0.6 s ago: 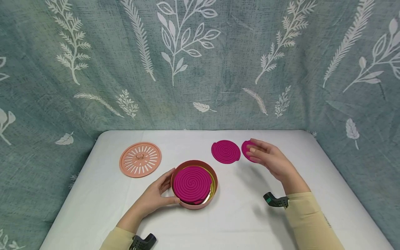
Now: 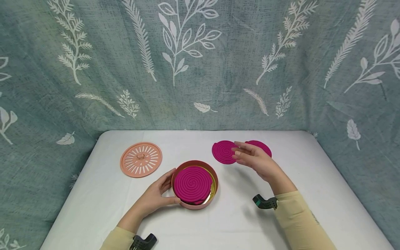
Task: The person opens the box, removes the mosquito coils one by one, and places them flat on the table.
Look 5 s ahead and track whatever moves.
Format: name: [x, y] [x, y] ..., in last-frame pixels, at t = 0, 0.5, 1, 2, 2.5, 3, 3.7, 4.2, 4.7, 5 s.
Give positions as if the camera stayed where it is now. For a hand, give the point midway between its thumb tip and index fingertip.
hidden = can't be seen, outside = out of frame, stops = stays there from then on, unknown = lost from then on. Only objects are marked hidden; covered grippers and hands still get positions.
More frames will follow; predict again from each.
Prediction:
right hand: [238, 147] [226, 154] [216, 157] [204, 162] [202, 163] [202, 161] [203, 158] [205, 159] [203, 165] [203, 168]

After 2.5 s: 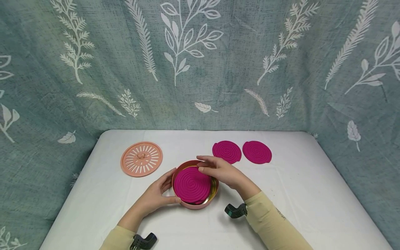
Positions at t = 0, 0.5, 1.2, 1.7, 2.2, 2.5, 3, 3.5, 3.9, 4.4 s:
magenta spiral mosquito coil: [192, 184] [192, 184] [191, 184] [191, 184] [191, 184] [192, 184] [193, 184] [194, 182] [196, 177] [204, 171]
right hand: [202, 162] [203, 161] [204, 158] [205, 159] [204, 165] [203, 167] [203, 171] [205, 168] [208, 165] [218, 160]

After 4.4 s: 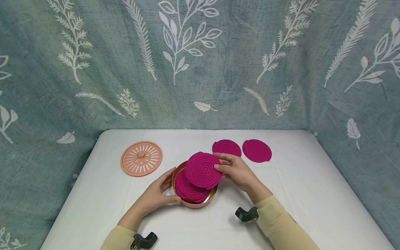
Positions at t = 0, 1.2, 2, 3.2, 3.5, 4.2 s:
magenta spiral mosquito coil: [204, 170] [239, 156] [260, 149] [286, 146] stops
right hand: [218, 159] [254, 150] [274, 145] [300, 145] [301, 146] [300, 148]

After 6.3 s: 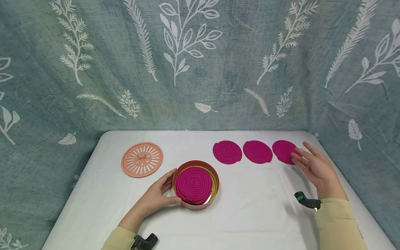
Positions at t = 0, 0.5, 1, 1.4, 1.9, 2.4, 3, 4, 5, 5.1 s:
right hand: [303, 144] [294, 144] [278, 143] [265, 144] [247, 148] [232, 152] [219, 156] [201, 165] [202, 159] [202, 159]

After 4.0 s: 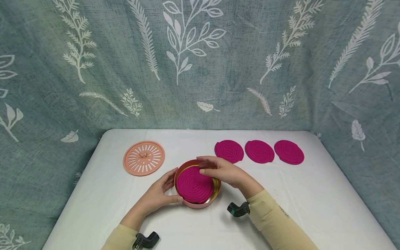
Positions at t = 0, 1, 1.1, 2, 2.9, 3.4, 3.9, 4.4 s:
magenta spiral mosquito coil: [195, 184] [193, 182] [193, 182] [192, 182] [195, 183] [196, 183] [197, 178] [198, 174]
right hand: [203, 164] [204, 158] [204, 158] [203, 164] [205, 168] [206, 169] [208, 165] [211, 162]

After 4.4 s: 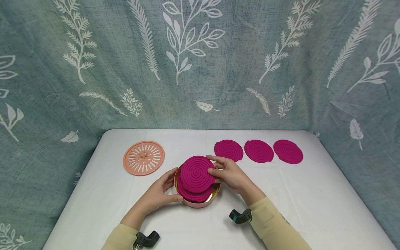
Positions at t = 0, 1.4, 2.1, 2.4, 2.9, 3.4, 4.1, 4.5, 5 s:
magenta spiral mosquito coil: [198, 174] [223, 169] [239, 172] [240, 172] [237, 177] stops
right hand: [211, 162] [238, 160] [254, 165] [255, 166] [251, 168] [249, 171] [251, 171] [253, 172] [256, 171]

